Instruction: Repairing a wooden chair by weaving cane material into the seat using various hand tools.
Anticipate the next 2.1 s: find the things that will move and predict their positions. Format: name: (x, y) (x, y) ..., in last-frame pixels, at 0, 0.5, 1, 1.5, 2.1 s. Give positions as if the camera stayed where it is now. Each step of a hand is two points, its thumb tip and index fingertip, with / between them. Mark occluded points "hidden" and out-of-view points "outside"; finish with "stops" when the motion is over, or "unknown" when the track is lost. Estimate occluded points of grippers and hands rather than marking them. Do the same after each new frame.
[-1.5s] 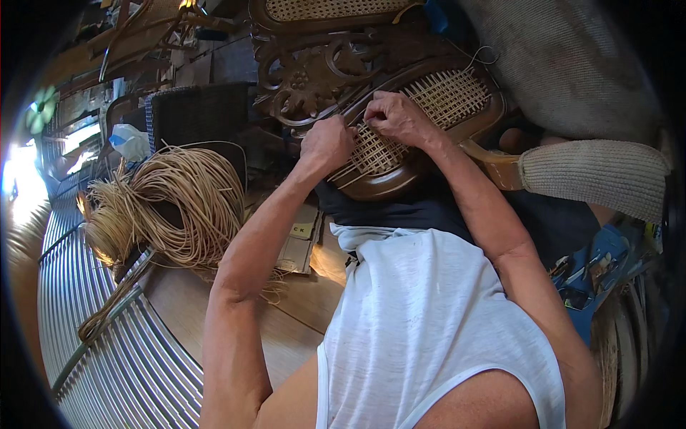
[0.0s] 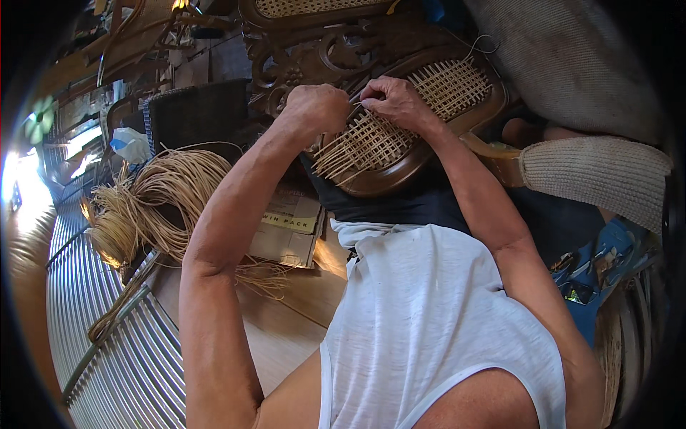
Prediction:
thin cane strand: (355, 104) (360, 103) (358, 104) (352, 125) (352, 125)
left hand: (334, 118)/(334, 119) (335, 119)/(337, 112) (332, 120)/(333, 115) (344, 131)/(333, 130) (345, 130)/(329, 133)
right hand: (364, 102)/(365, 98) (366, 101)/(366, 98) (366, 102)/(368, 99) (368, 116)/(367, 113) (365, 117)/(364, 114)

